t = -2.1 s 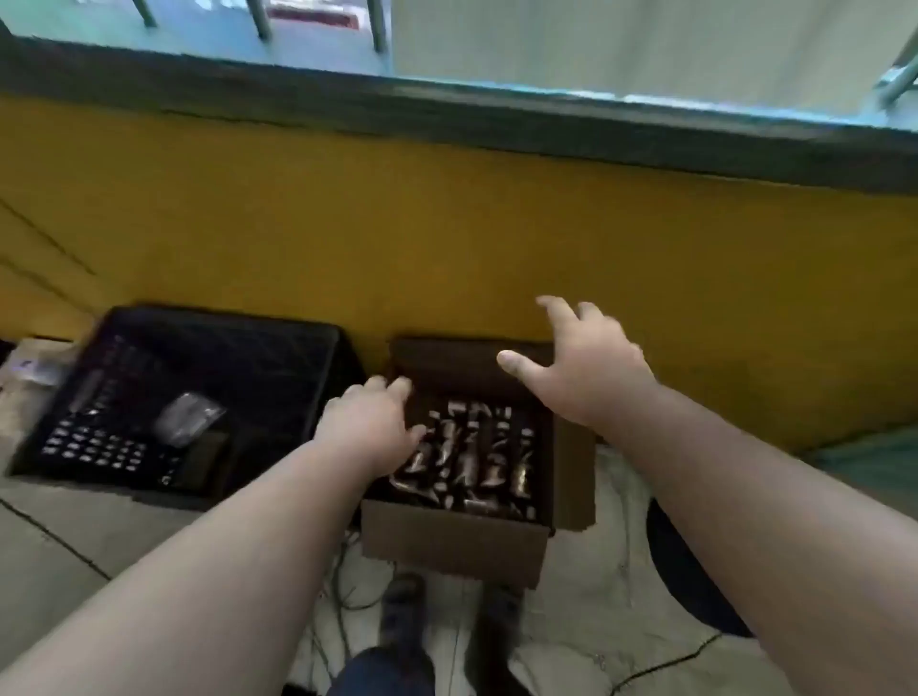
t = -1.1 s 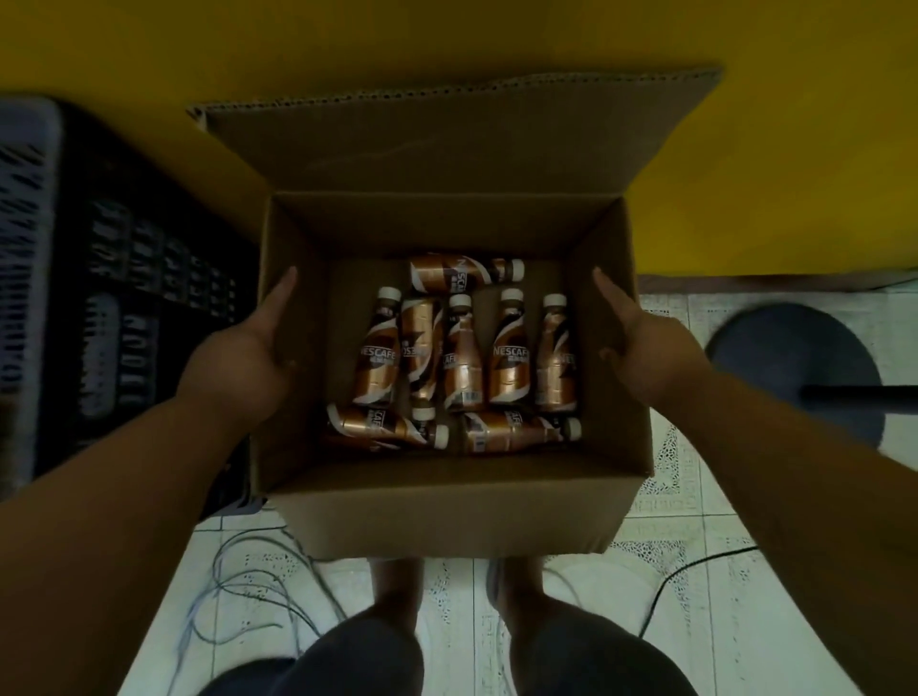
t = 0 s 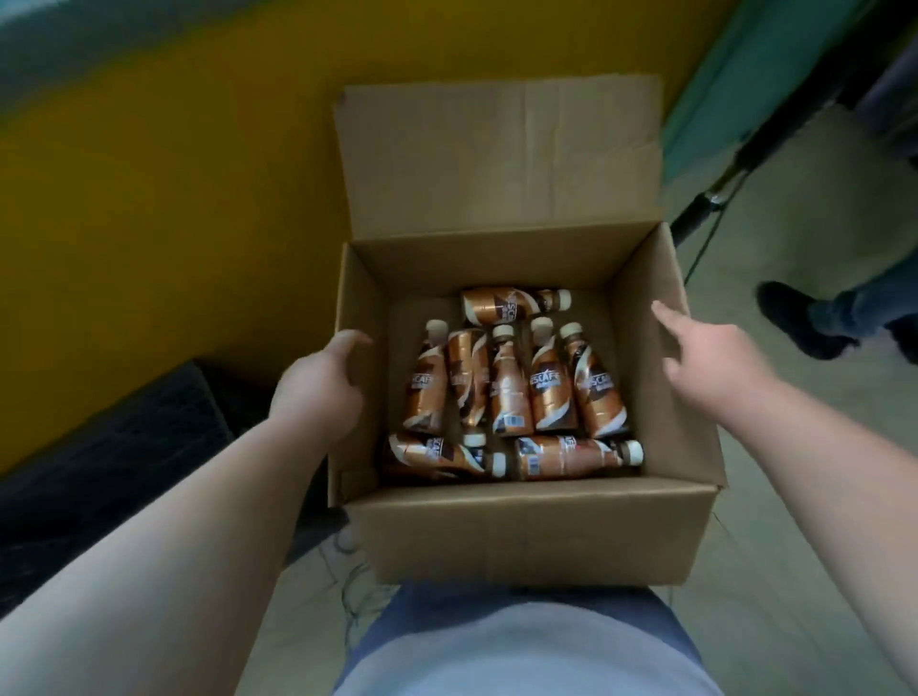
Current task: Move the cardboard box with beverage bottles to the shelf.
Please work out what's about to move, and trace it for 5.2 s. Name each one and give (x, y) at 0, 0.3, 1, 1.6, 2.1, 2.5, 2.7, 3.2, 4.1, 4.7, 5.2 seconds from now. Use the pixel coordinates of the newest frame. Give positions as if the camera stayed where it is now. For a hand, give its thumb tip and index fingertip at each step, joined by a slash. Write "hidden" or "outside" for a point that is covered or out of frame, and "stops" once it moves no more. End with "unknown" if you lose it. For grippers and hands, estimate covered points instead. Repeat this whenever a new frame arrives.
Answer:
open cardboard box: (516, 366) (681, 430) outside outside outside outside outside outside hidden hidden outside
brown Nescafe bottle: (511, 304) (736, 372) outside outside outside outside outside hidden hidden hidden outside
brown Nescafe bottle: (427, 382) (570, 396) outside outside outside outside outside outside hidden hidden outside
brown Nescafe bottle: (469, 380) (613, 420) outside outside outside outside outside outside hidden hidden outside
brown Nescafe bottle: (508, 385) (650, 441) outside outside outside outside outside outside hidden hidden outside
brown Nescafe bottle: (549, 379) (685, 450) outside outside outside outside outside outside hidden hidden outside
brown Nescafe bottle: (594, 385) (740, 478) outside outside outside outside outside hidden hidden hidden outside
brown Nescafe bottle: (442, 456) (565, 492) (797, 535) outside outside outside outside outside hidden hidden outside
brown Nescafe bottle: (572, 456) (697, 542) outside outside outside outside outside outside hidden hidden outside
left hand: (346, 387)/(364, 332) (507, 380)/(552, 337) (917, 429)/outside outside outside outside outside unknown
right hand: (669, 358)/(654, 298) (878, 484)/(884, 415) outside outside outside outside outside unknown

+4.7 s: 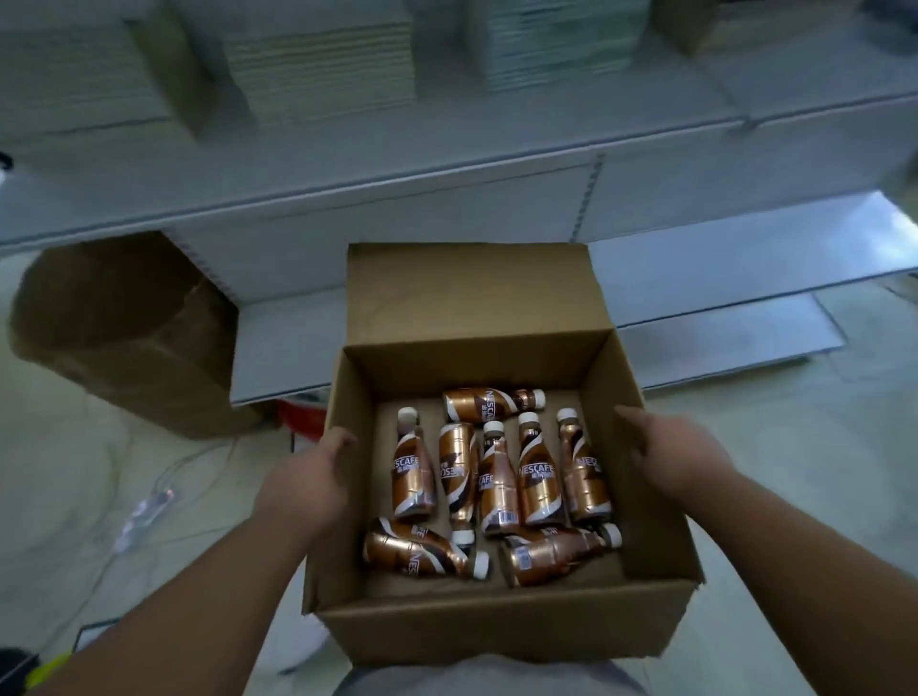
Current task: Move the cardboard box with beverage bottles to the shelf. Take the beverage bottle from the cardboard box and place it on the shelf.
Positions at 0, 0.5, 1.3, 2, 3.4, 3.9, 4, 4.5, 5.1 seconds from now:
open cardboard box: (495, 462) (599, 501) (532, 533) (546, 538) stops
brown Nescafe bottle: (489, 403) (640, 444) (552, 510) stops
brown Nescafe bottle: (412, 466) (561, 449) (514, 491) (512, 475) (335, 319) (373, 283) (376, 280) (379, 274) hidden
brown Nescafe bottle: (459, 475) (582, 475) (518, 511) stops
brown Nescafe bottle: (498, 482) (604, 502) (525, 531) stops
brown Nescafe bottle: (538, 472) (642, 520) (540, 554) (535, 567) (368, 335) (409, 288) (410, 281) (408, 263) (385, 280)
brown Nescafe bottle: (582, 469) (657, 554) (564, 597) (588, 601) stops
brown Nescafe bottle: (420, 552) (531, 504) (485, 511) (493, 502) stops
brown Nescafe bottle: (556, 552) (616, 582) (509, 573) (504, 563) stops
left hand: (334, 478)/(349, 426) (494, 422)/(520, 402) (490, 466)/(507, 464) (521, 487)/(537, 468) (353, 299)/(350, 296) (382, 266)/(382, 254) (382, 262)/(383, 253) (385, 258)/(392, 241) (387, 263)/(389, 247)
right hand: (639, 445)/(619, 399) (735, 560)/(746, 512) (569, 595)/(588, 582) (547, 546)/(561, 549) (378, 289)/(394, 292) (402, 257)/(416, 264) (404, 252)/(420, 259) (404, 240)/(417, 240) (406, 252)/(420, 229)

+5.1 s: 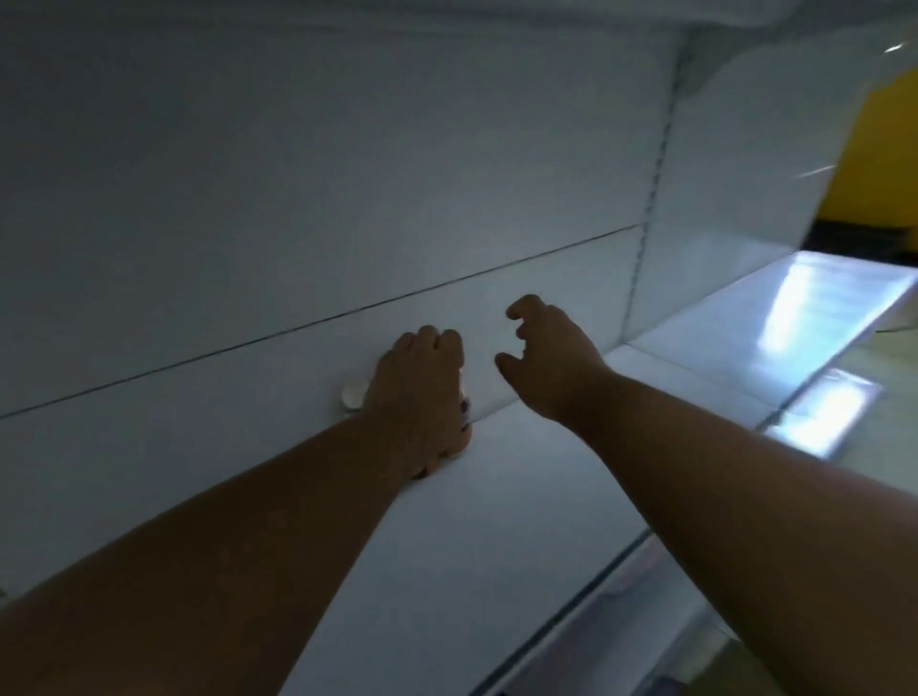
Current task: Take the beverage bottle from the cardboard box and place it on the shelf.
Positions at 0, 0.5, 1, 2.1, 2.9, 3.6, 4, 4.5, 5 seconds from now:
brown Nescafe bottle: outside outside outside outside (654, 456) (525, 379) stops
brown Nescafe bottle: outside outside outside outside (562, 473) (497, 391) (500, 400) stops
left hand: (455, 393)/(456, 357) outside outside outside (555, 424)/(580, 399) (498, 347)/(497, 337) (503, 355)/(503, 327) (787, 567)/(775, 518) outside
right hand: (496, 353)/(509, 306) outside outside outside (677, 408)/(655, 378) (513, 346)/(512, 330) (537, 337)/(539, 298) (869, 512)/(885, 455) outside

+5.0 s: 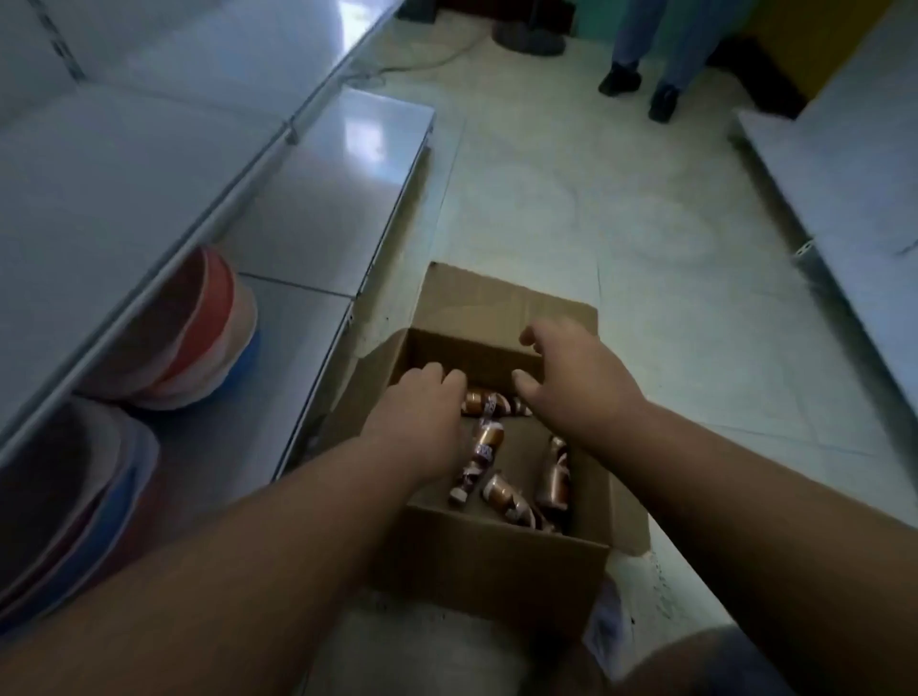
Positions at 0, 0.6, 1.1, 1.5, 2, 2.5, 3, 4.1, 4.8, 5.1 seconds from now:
brown Nescafe bottle: (491, 405) (491, 405) (481, 405) (453, 334) outside outside outside outside stops
brown Nescafe bottle: (480, 455) (483, 446) (468, 445) (382, 372) outside outside outside outside stops
brown Nescafe bottle: (514, 504) (514, 504) (514, 504) (514, 504) (514, 504) (514, 504) (514, 504) (514, 504) (540, 517) (508, 508)
left hand: (468, 431)/(471, 391) (474, 482)/(466, 465) (463, 462)/(442, 455) (360, 367)/(361, 342) outside outside outside (442, 441)/(443, 404) (539, 512)/(543, 496) (507, 503)/(512, 485)
right hand: (511, 371)/(518, 339) (508, 422)/(507, 396) (501, 426)/(512, 409) (446, 313)/(470, 303) outside outside outside (494, 349)/(498, 290) (547, 452)/(546, 452) (546, 450)/(548, 438)

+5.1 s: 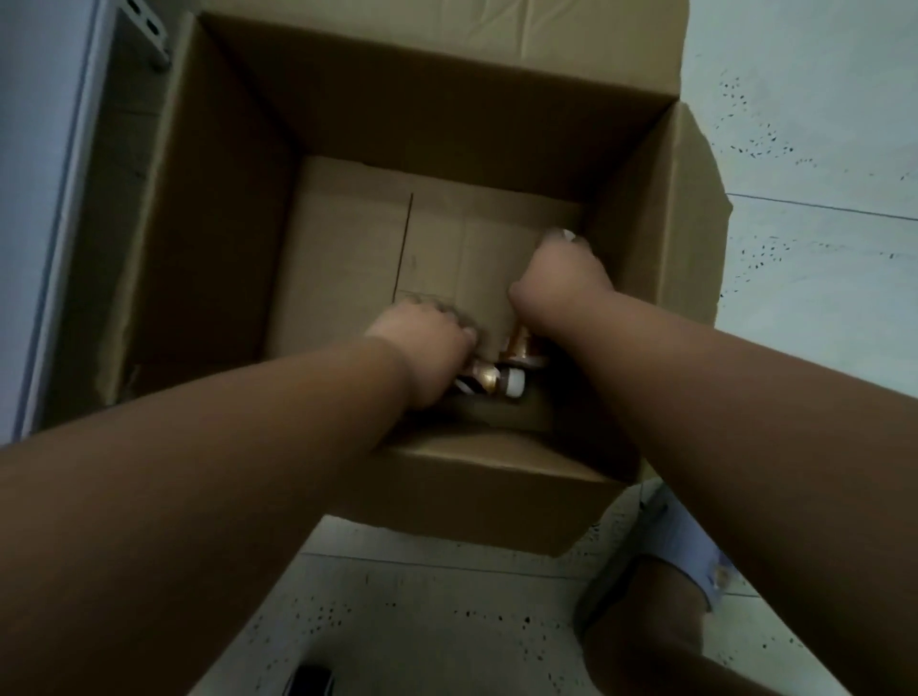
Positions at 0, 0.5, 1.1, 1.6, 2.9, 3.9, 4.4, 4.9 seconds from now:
left hand: (459, 374)/(472, 340) (462, 394)/(477, 354) unknown
right hand: (533, 280)/(543, 256) (512, 279)/(541, 215) unknown

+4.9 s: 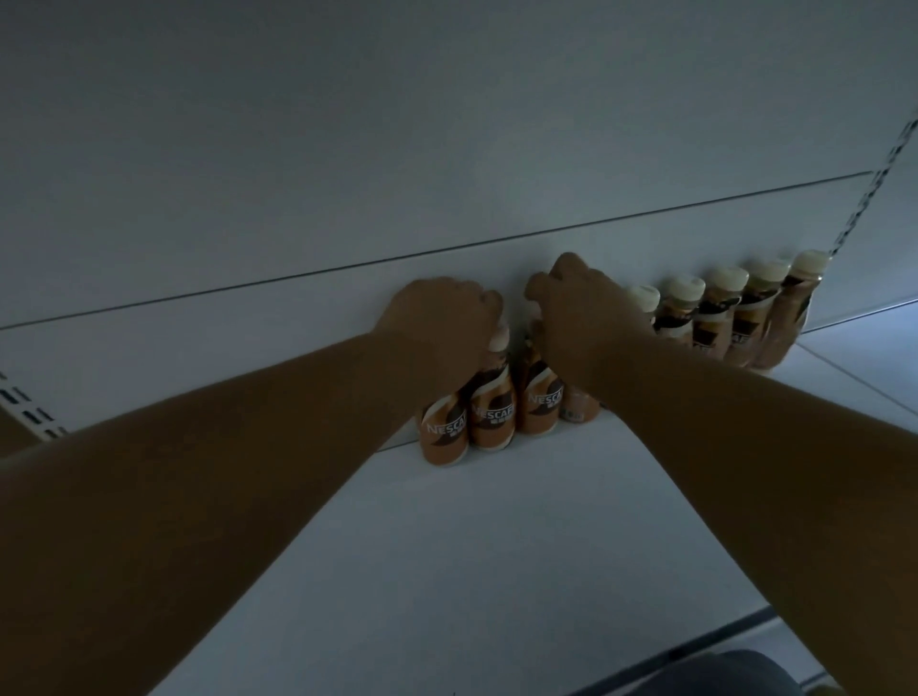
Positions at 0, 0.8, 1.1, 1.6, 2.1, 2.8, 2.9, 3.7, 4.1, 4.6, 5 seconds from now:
brown Nescafe bottle: (492, 396) (492, 398) (492, 399) (497, 420) (497, 420) (497, 420) (497, 420) (497, 420) (497, 420) (497, 420) hidden
brown Nescafe bottle: (676, 313) (676, 313) (676, 313) (676, 313) (676, 313) (676, 313) (676, 313) (676, 313) (676, 313) (673, 350) (666, 351)
brown Nescafe bottle: (641, 304) (641, 304) (641, 304) (641, 304) (641, 304) (641, 304) (641, 304) (641, 304) (641, 304) (713, 338) (709, 342)
brown Nescafe bottle: (539, 390) (542, 397) (542, 397) (542, 397) (561, 383) (560, 386) (558, 387) (553, 389) (554, 390) (569, 403) (569, 403)
brown Nescafe bottle: (579, 402) (579, 402) (579, 402) (591, 374) (591, 368) (593, 374) (592, 375) (590, 372) (590, 373) (599, 384) (599, 384)
brown Nescafe bottle: (443, 425) (442, 420) (442, 420) (456, 445) (456, 445) (456, 445) (456, 445) (456, 445) (456, 445) hidden hidden
left hand: (501, 340)/(485, 311) (459, 348)/(445, 332) (459, 351)/(444, 336) (518, 328)/(515, 301) (559, 318)/(556, 302) (564, 329)/(551, 307) (564, 327)/(549, 307) (559, 332)/(548, 313) (559, 331)/(547, 314) (647, 300)/(645, 277) (662, 289)/(643, 285)
right hand: (538, 320)/(528, 289) (488, 331)/(479, 314) (488, 333)/(484, 316) (591, 316)/(581, 306) (589, 310)/(579, 299) (569, 312)/(589, 296) (571, 312)/(591, 298) (584, 312)/(581, 297) (587, 311)/(582, 295) (694, 297)/(676, 276) (686, 295)/(673, 275)

